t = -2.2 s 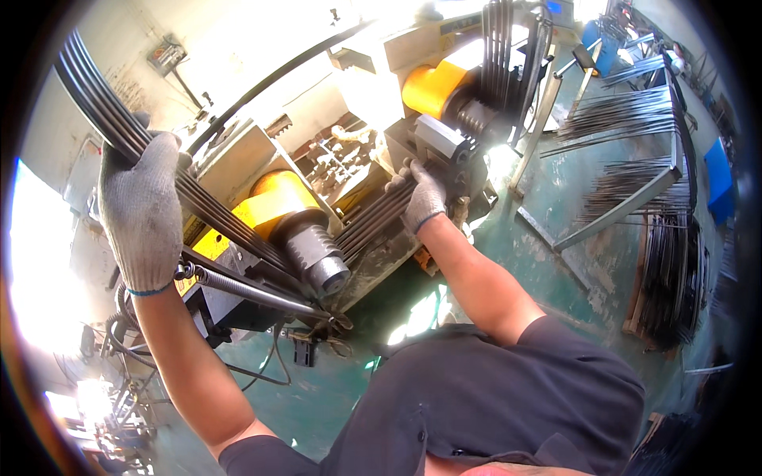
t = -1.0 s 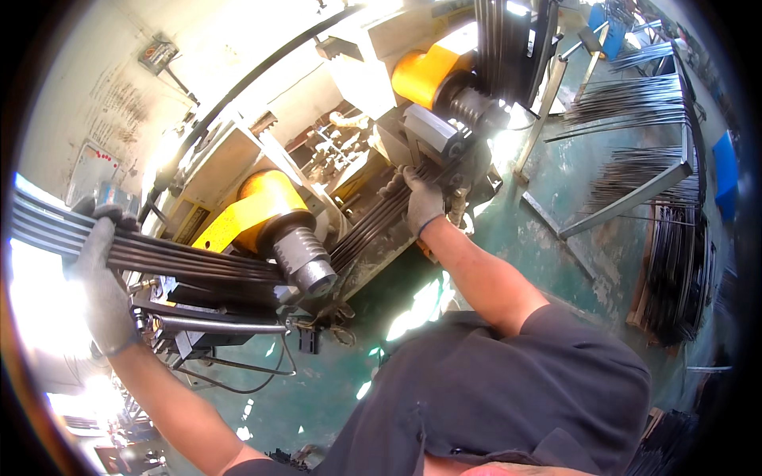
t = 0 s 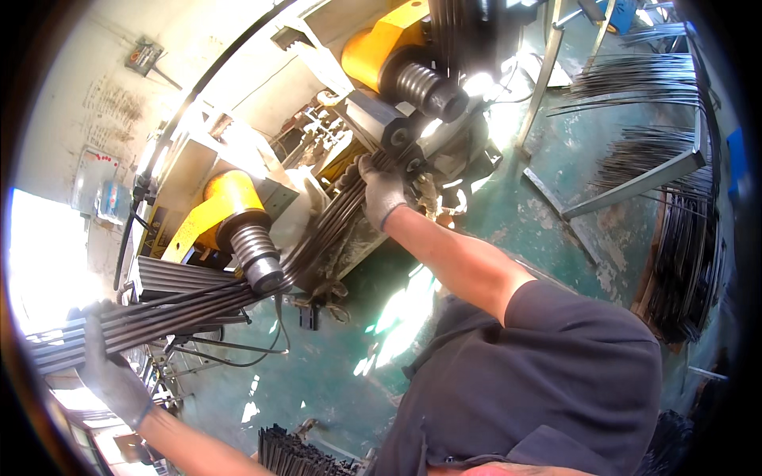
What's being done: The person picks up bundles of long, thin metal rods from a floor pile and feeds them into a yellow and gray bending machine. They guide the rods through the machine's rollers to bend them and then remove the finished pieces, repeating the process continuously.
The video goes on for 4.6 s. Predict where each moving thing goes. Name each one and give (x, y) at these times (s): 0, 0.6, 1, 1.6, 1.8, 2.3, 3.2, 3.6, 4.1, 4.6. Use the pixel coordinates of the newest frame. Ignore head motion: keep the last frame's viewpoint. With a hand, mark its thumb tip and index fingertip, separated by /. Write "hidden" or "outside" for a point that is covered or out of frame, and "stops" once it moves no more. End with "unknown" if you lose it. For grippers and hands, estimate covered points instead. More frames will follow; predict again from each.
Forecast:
bundle of dark metal rods: (337, 220) (614, 262) (679, 214) hidden hidden hidden hidden hidden hidden hidden
left hand: (88, 321)/(89, 305) (355, 360)/(353, 344) (541, 290)/(539, 285) (550, 315)/(541, 310) (513, 349)/(505, 343) (417, 448)/(413, 445) (375, 472)/(377, 469) outside outside/(356, 475) outside
right hand: (365, 160)/(361, 166) (641, 192)/(634, 199) (692, 157)/(693, 159) (674, 188)/(677, 188) (594, 263)/(597, 254) (453, 302)/(451, 289) (319, 460)/(299, 449) (313, 454)/(311, 448) (312, 457)/(310, 449) (321, 456)/(319, 446)

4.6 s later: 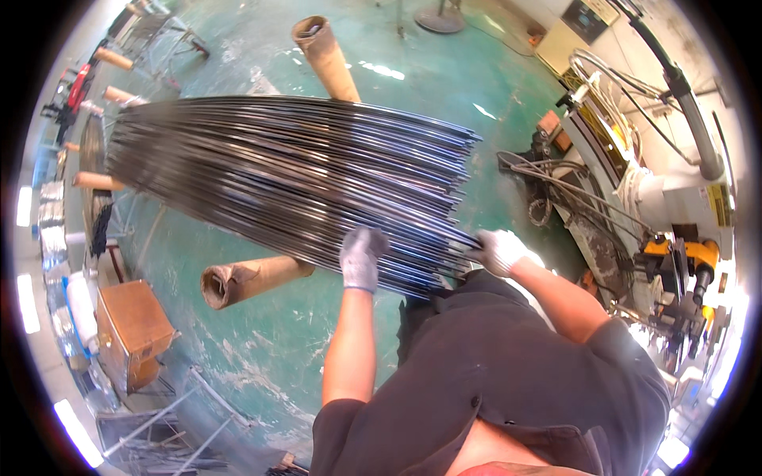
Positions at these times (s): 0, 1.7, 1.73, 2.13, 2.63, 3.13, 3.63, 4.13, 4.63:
bundle of dark metal rods: (244, 176) (666, 303) (669, 297) (676, 302) (675, 301) (676, 298) (677, 291) (674, 287) (681, 283)
left hand: (362, 231)/(365, 228) (625, 120)/(621, 124) (625, 120)/(621, 127) (629, 159)/(632, 168) (627, 144)/(628, 149) (629, 142)/(631, 149) (652, 193)/(654, 198) (549, 60)/(561, 68) (519, 36)/(519, 31)
right hand: (470, 254)/(481, 246) (663, 318)/(660, 315) (665, 316)/(663, 312) (676, 307)/(673, 302) (676, 300)/(669, 299) (674, 317)/(672, 316) (675, 307)/(672, 308) (645, 347)/(640, 339) (594, 358)/(586, 357)

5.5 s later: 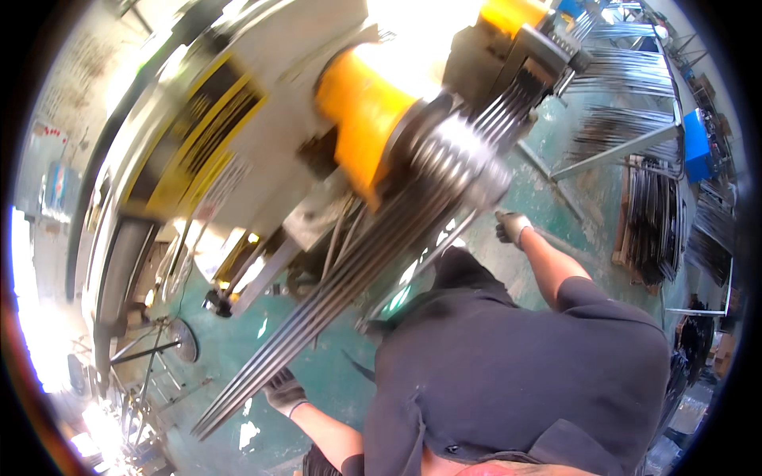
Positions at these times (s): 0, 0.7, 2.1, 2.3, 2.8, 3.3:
bundle of dark metal rods: (491, 129) (444, 158) (469, 124) (493, 121) (513, 119) (512, 120)
left hand: (260, 382)/(263, 370) (326, 288)/(335, 273) (164, 411)/(158, 376) unknown
right hand: (495, 213)/(496, 220) (504, 220)/(506, 228) (473, 78)/(469, 78) stops

